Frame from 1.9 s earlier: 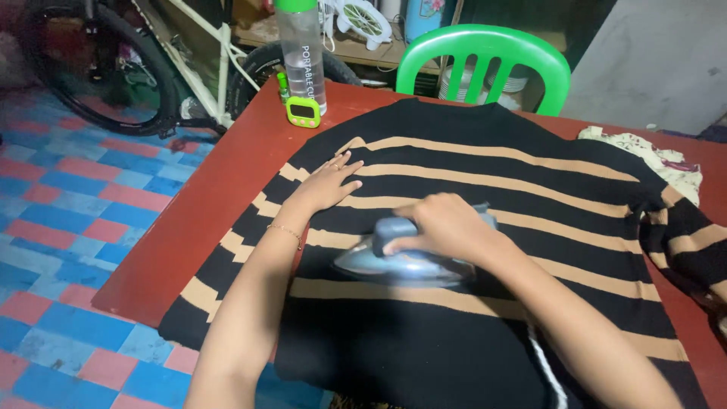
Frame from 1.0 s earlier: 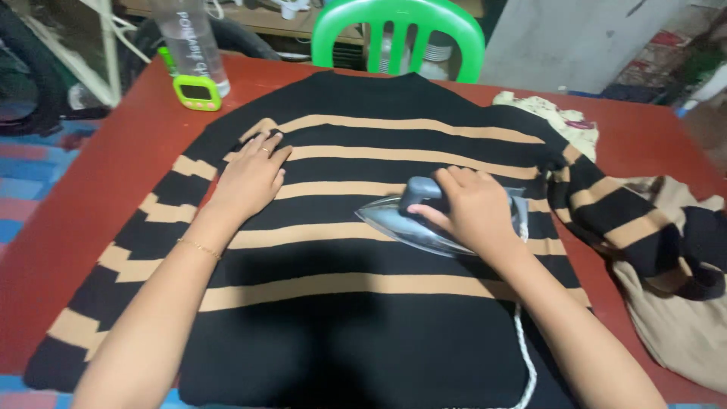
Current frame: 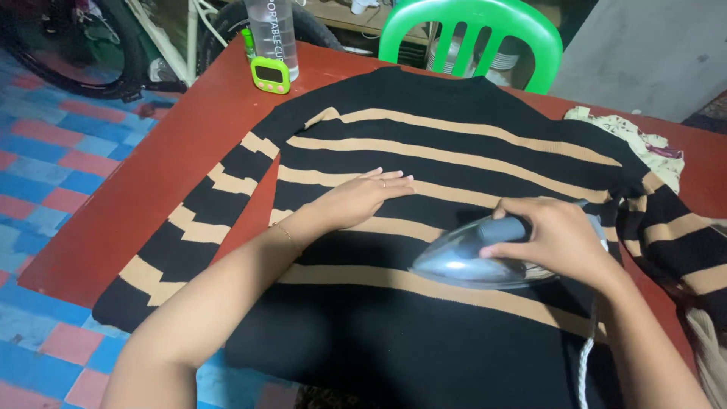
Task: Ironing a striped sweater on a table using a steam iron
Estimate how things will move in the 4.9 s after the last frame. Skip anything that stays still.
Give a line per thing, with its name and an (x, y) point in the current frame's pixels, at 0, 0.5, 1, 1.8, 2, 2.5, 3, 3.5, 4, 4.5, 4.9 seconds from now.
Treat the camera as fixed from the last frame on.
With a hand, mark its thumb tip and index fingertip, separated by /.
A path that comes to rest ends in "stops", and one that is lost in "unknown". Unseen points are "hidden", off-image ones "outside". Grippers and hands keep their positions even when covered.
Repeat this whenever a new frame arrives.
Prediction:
blue and silver steam iron: (507, 249) (495, 252) (482, 266) (502, 252) (503, 252) (502, 243) (501, 246) (499, 238) (499, 236) (501, 241) (499, 253)
left hand: (375, 194)/(415, 191) (399, 207)/(412, 187) stops
right hand: (481, 257)/(498, 232) (472, 257)/(485, 233) (459, 271)/(470, 241) (476, 243)/(496, 218) (474, 250)/(495, 221) (467, 231)/(498, 213) (468, 232)/(493, 213) (458, 215)/(475, 178) (452, 223)/(473, 178) (461, 226)/(466, 191) (455, 245)/(458, 214)

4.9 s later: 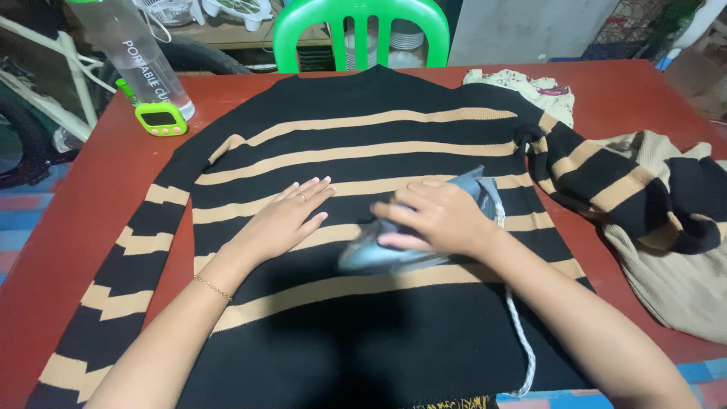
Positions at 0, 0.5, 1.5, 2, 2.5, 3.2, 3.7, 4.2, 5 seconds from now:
blue and silver steam iron: (418, 233) (411, 232) (406, 269) (475, 203) (451, 223) (487, 182) (441, 230) (423, 225) (420, 241)
left hand: (326, 216)/(335, 191) (326, 217)/(334, 191) (327, 216)/(335, 192) (325, 216)/(334, 193) (326, 217)/(335, 194) (325, 217)/(333, 193) (325, 217)/(335, 192) (313, 208)/(308, 180) (296, 199)/(281, 173)
right hand: (376, 238)/(372, 208) (371, 233)/(368, 204) (375, 287)/(376, 254) (433, 184)/(451, 162) (412, 216)/(423, 191) (453, 152)/(472, 133) (410, 227)/(414, 197) (379, 209)/(394, 180) (386, 240)/(388, 213)

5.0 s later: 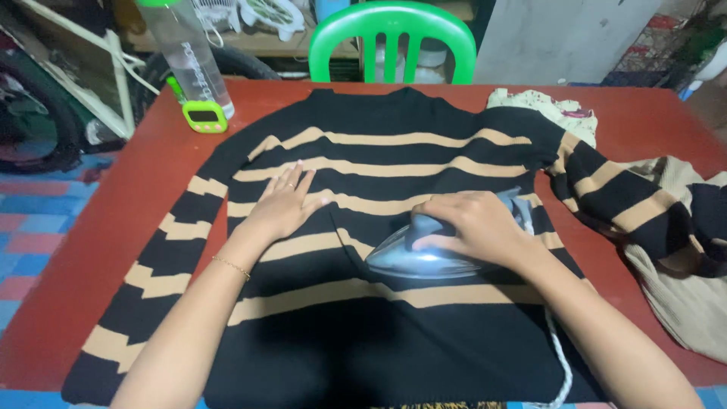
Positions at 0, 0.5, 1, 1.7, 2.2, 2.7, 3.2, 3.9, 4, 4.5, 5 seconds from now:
blue and silver steam iron: (446, 243) (509, 186) (492, 189) (437, 224) (432, 256) (447, 247) (438, 229) (460, 211) stops
left hand: (325, 197)/(312, 172) (323, 196)/(309, 172) (320, 197)/(311, 173) (314, 194)/(311, 173) (315, 194)/(312, 173) (315, 194)/(312, 173) (341, 206)/(348, 185) (356, 227)/(357, 198) stops
right hand: (414, 240)/(416, 215) (477, 158)/(500, 142) (459, 164)/(478, 146) (401, 202)/(415, 176) (409, 265)/(400, 240) (424, 261)/(414, 237) (409, 227)/(420, 199) (427, 189)/(448, 168) stops

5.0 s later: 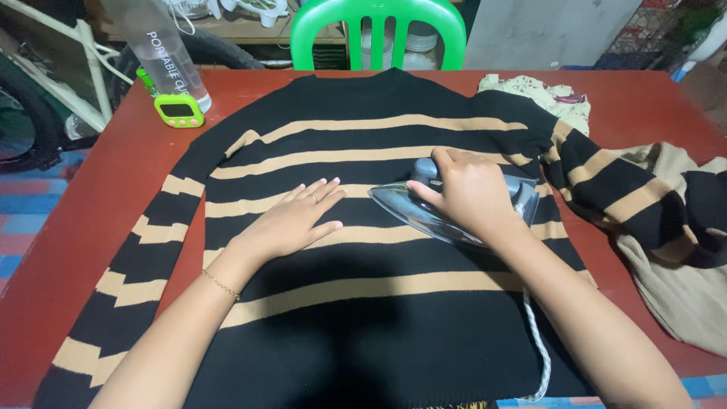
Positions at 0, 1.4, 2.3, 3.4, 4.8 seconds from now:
blue and silver steam iron: (452, 204) (452, 233) (433, 231) (447, 213) (446, 234)
left hand: (342, 225)/(343, 195) (343, 224)/(343, 194) (344, 223)/(343, 194) (333, 225)/(329, 187) (263, 188)/(239, 172)
right hand: (416, 185)/(437, 163) (435, 245)/(433, 212) (408, 236)/(411, 207) (426, 207)/(442, 182) (429, 245)/(436, 206)

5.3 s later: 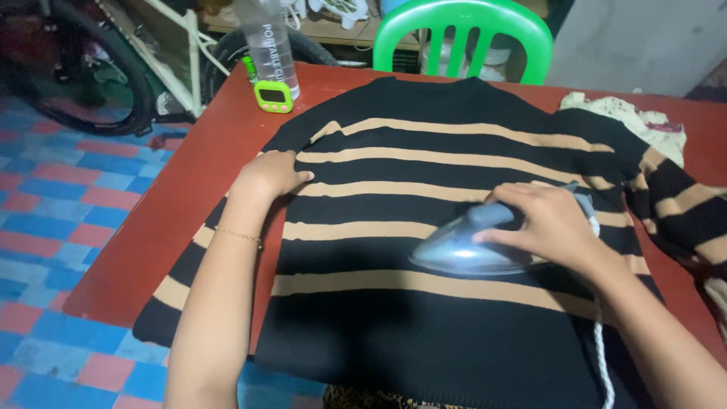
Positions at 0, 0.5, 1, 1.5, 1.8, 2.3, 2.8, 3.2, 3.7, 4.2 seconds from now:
blue and silver steam iron: (496, 239) (445, 223) (427, 208) (418, 210) (407, 207) (392, 210) (381, 203) (373, 231) (360, 233) (356, 248)
left hand: (312, 174)/(292, 161) (294, 198)/(295, 163) (282, 196)/(289, 167) (284, 195)/(292, 165) (285, 196)/(291, 165) (284, 194)/(293, 166) (283, 193)/(292, 164) (284, 194)/(293, 165) (286, 194)/(292, 168) (290, 193)/(292, 169)
right hand: (475, 237)/(493, 211) (418, 219)/(435, 190) (396, 200)/(415, 175) (386, 201)/(407, 178) (373, 198)/(396, 175) (358, 208)/(377, 179) (347, 196)/(369, 172) (343, 238)/(356, 204) (321, 234)/(341, 202) (321, 253)/(336, 219)

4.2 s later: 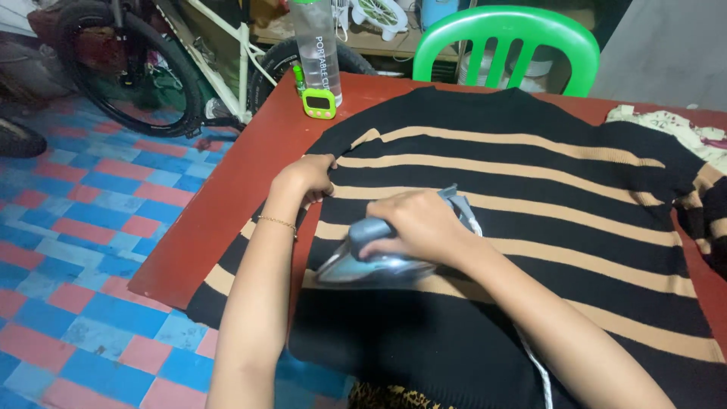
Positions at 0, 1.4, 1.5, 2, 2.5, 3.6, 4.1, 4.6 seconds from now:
blue and silver steam iron: (393, 249) (389, 254) (389, 248) (385, 252) (389, 256) (389, 263) (427, 295) (450, 310)
left hand: (329, 195)/(331, 173) (334, 193)/(340, 158) (335, 192)/(341, 150) (334, 191)/(336, 143) (333, 194)/(339, 146) (338, 197)/(351, 157) (338, 192)/(358, 164) (339, 192)/(357, 164)
right hand: (359, 251)/(375, 220) (355, 257)/(368, 230) (355, 254)/(371, 227) (354, 254)/(369, 224) (362, 262)/(365, 222) (364, 270)/(374, 234) (399, 306)/(425, 274) (422, 335)/(437, 295)

